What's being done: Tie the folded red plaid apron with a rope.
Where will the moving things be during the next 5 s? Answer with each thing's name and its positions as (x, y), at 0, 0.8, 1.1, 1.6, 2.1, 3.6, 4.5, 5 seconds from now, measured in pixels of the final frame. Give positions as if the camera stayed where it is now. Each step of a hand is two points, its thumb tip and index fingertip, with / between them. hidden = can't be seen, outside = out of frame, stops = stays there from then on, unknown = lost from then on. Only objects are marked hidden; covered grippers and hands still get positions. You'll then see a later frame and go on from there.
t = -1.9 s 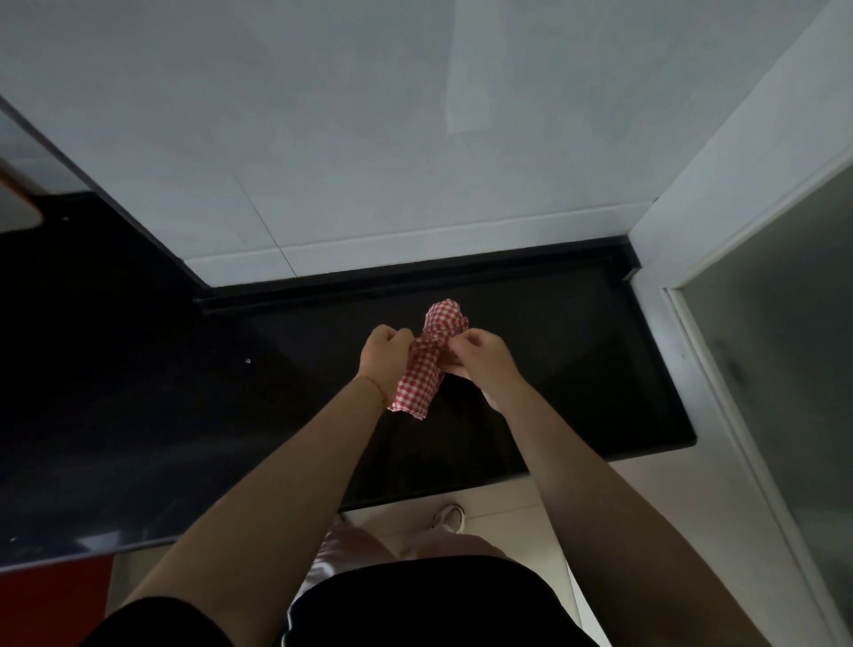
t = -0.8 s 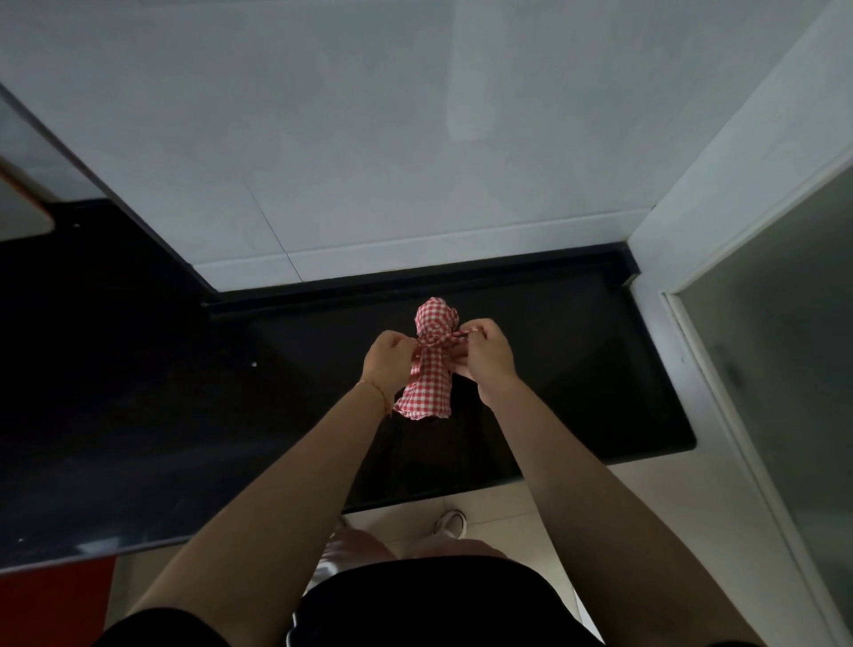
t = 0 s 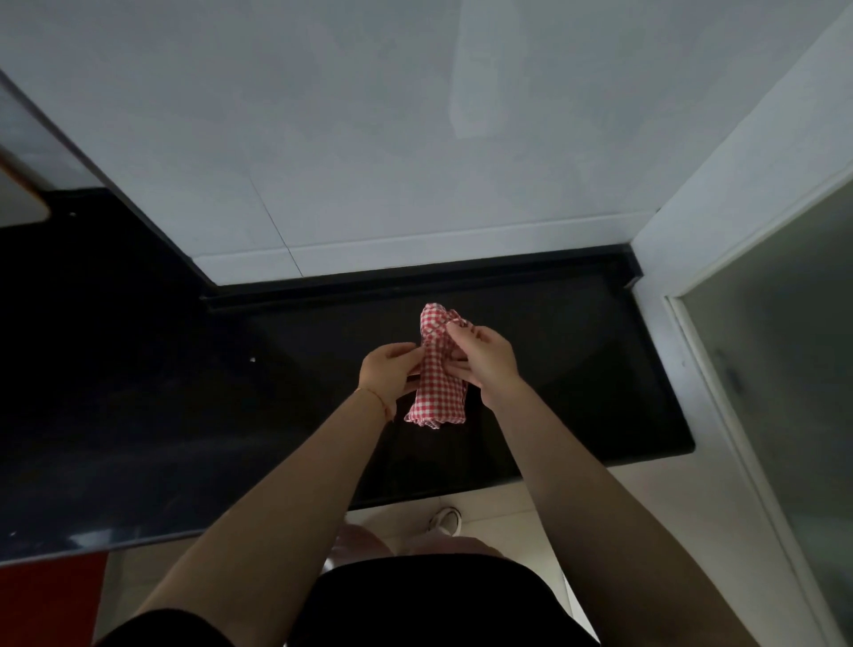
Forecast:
left hand: (421, 353)/(417, 349) (434, 357)/(440, 355) (430, 360)/(434, 360) (433, 357)/(435, 360) (439, 352)/(437, 351) (441, 336)/(446, 339) (443, 338)/(436, 329) (437, 334)/(438, 324)
right hand: (449, 331)/(453, 333) (467, 337)/(469, 330) (466, 340)/(465, 336) (456, 344)/(461, 343) (448, 352)/(448, 348) (452, 336)/(447, 330) (445, 338)/(443, 334) (441, 349)/(444, 328)

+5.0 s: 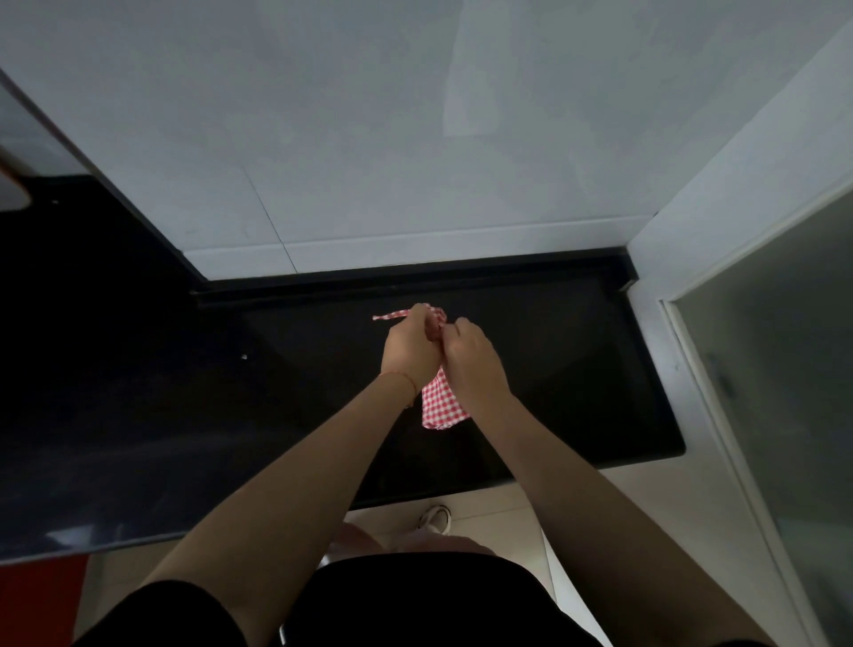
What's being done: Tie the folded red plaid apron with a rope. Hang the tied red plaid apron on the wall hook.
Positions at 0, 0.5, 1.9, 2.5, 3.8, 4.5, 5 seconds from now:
red plaid apron: (440, 372) (438, 366) (439, 359) (437, 369) (469, 292) outside hidden
left hand: (434, 335)/(435, 324) (439, 331)/(440, 339) (442, 339)/(439, 339) (432, 348)/(425, 362) (487, 263)/(500, 260) outside unknown
right hand: (438, 350)/(441, 328) (443, 343)/(445, 336) (452, 346)/(444, 337) (465, 344)/(463, 338) (503, 258)/(518, 268) outside unknown

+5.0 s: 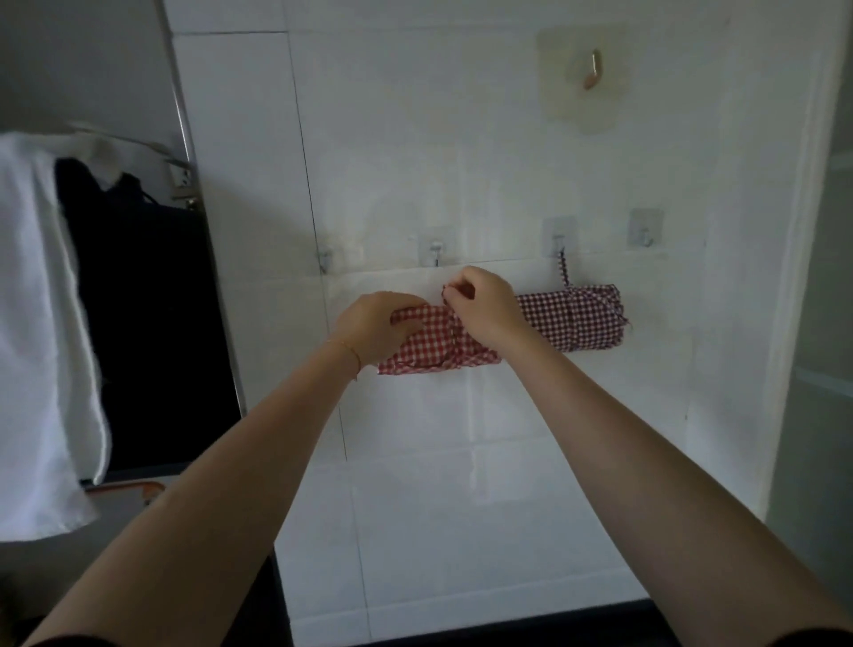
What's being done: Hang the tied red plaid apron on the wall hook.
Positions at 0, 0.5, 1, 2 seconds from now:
red plaid apron: (439, 339) (426, 305) (436, 308) (437, 312)
left hand: (419, 316)/(426, 305) (408, 283)/(410, 268) (409, 285)/(418, 274) (433, 337)/(423, 297)
right hand: (447, 288)/(448, 295) (437, 250)/(440, 263) (441, 256)/(459, 258) (447, 326)/(464, 285)

